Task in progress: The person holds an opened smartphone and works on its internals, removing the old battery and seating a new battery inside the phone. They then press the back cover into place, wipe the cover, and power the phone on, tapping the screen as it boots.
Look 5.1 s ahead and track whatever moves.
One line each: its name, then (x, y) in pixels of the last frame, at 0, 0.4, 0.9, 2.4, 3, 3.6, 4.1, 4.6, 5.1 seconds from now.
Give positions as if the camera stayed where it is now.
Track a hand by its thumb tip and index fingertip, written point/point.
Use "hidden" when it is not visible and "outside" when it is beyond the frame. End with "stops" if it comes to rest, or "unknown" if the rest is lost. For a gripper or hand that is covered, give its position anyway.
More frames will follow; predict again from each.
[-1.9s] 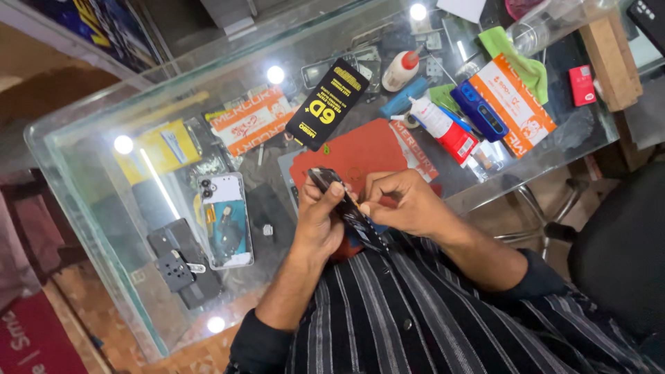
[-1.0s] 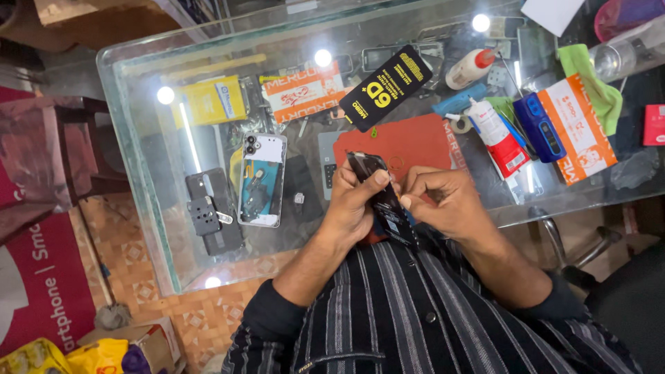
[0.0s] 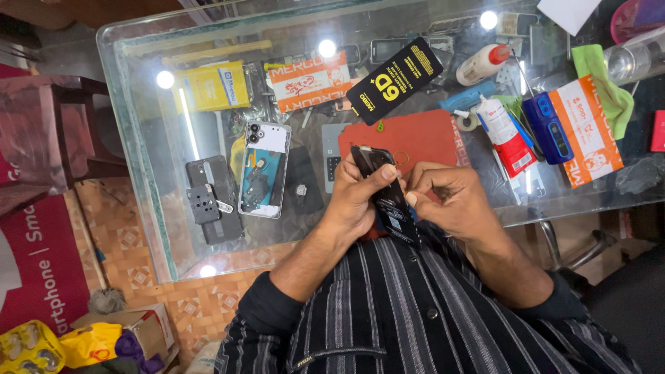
opened black smartphone: (387, 195) (387, 195) (384, 194) (362, 189) (379, 218) (386, 220) (390, 220) (387, 216) (382, 211)
left hand: (390, 170)/(385, 163) (392, 170)/(383, 161) (389, 169)/(382, 160) (345, 169)/(376, 126) (344, 183)/(407, 164) (358, 180)/(419, 184) (369, 180)/(423, 193) (362, 198)/(403, 172) (369, 196)/(401, 161)
right hand: (407, 198)/(415, 208) (409, 200)/(416, 208) (405, 199)/(413, 209) (417, 188)/(413, 168) (410, 195)/(404, 180) (411, 196)/(399, 159) (412, 196)/(405, 162) (421, 199)/(405, 156) (419, 206)/(403, 156)

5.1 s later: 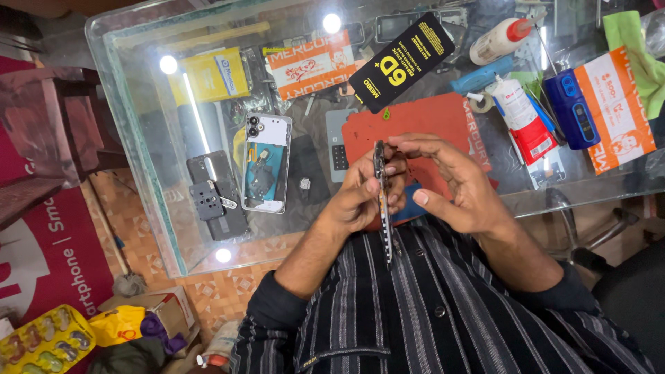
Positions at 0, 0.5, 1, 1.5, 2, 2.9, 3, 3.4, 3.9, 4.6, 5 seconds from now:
opened black smartphone: (382, 201) (386, 191) (393, 184) (396, 185) (397, 184) stops
left hand: (370, 186)/(401, 150) (383, 174)/(381, 148) (398, 164)/(389, 148) (404, 160)/(394, 145) (404, 159)/(395, 146) (402, 155)/(393, 143) stops
right hand: (418, 196)/(402, 146) (413, 184)/(413, 184) (411, 189)/(413, 187) (415, 186)/(422, 187) stops

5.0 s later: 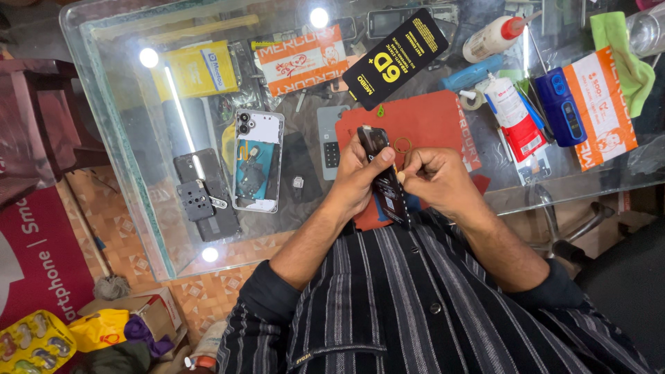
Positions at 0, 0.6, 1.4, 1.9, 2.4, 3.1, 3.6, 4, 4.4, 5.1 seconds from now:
opened black smartphone: (384, 178) (384, 178) (385, 178) (384, 178) (384, 178) (381, 179) (382, 179) (381, 180) (380, 181) (353, 182)
left hand: (389, 150)/(381, 142) (389, 151)/(381, 141) (389, 150)/(382, 142) (389, 150)/(381, 143) (389, 150)/(382, 140) (386, 153)/(378, 141) (390, 155)/(381, 142) (388, 156)/(379, 146) (388, 159)/(380, 147) (325, 143)/(383, 127)
right hand: (401, 179)/(411, 181) (399, 178)/(410, 181) (400, 177)/(411, 181) (401, 178)/(410, 180) (402, 179)/(411, 181) (398, 181)/(408, 184) (400, 181)/(409, 184) (399, 184)/(410, 186) (398, 185)/(409, 187) (405, 166)/(403, 165)

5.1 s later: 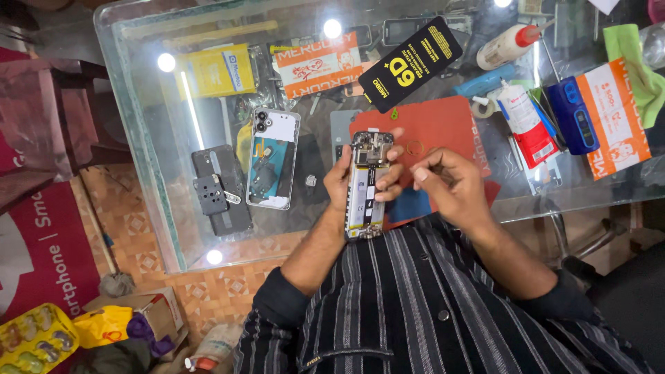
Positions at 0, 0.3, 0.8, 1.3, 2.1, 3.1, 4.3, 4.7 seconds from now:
opened black smartphone: (367, 185) (386, 190) (383, 189) (387, 185) (418, 159) (405, 105) (394, 106) (390, 107)
left hand: (342, 145)/(399, 132) (388, 161)/(375, 126) (371, 222)/(363, 186) (328, 185)/(375, 166) (388, 130)/(443, 152) (363, 69)/(433, 86) (357, 77)/(422, 84) (346, 79)/(414, 85)
right hand: (419, 171)/(417, 170) (394, 207)/(400, 175) (388, 194)/(387, 176) (391, 185)/(385, 168) (444, 147)/(463, 102) (466, 84)/(466, 72) (457, 121)/(457, 111) (433, 128)/(441, 96)

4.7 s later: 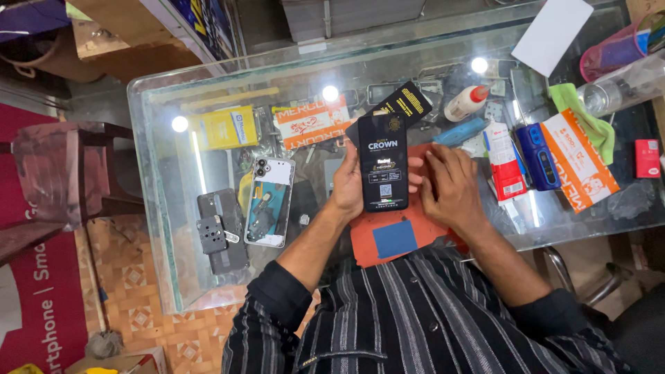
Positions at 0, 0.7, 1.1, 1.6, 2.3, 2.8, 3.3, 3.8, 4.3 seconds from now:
opened black smartphone: (383, 163) (371, 159) (371, 161) (377, 163) (396, 184) stops
blue plastic film: (395, 239) (393, 242) (393, 245) (484, 245) (468, 248) stops
left hand: (343, 140)/(404, 144) (336, 141)/(390, 142) (336, 141)/(389, 143) (343, 141)/(400, 149) (392, 164)/(411, 163) (392, 162)/(407, 159) stops
right hand: (425, 180)/(430, 153) (406, 262)/(402, 224) (405, 261)/(406, 232) (503, 263)/(514, 226) (418, 144)/(417, 136) (415, 144)/(415, 142) (412, 151)/(412, 142) (408, 152)/(414, 146) (410, 138)/(424, 122)

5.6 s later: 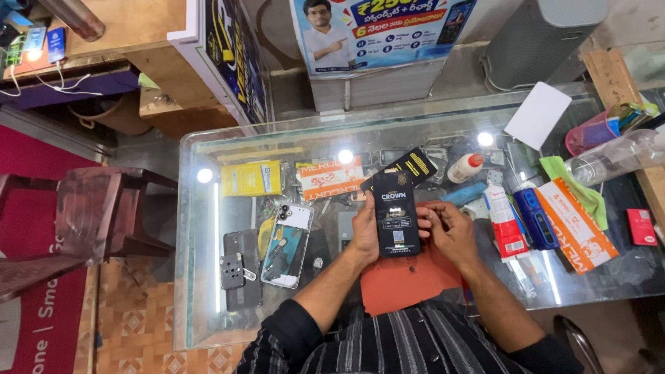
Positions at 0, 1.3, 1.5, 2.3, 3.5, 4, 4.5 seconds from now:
left hand: (363, 189)/(418, 203) (367, 185)/(417, 194) (367, 186)/(415, 194) (365, 191)/(416, 198) (363, 194)/(417, 198) (356, 192)/(406, 187) (351, 192)/(404, 186)
right hand: (429, 210)/(424, 204) (564, 140)/(545, 140) (535, 146)/(519, 148) (420, 208)/(413, 171) (450, 225)/(445, 218) (422, 237)/(419, 228) (413, 245)/(405, 237)

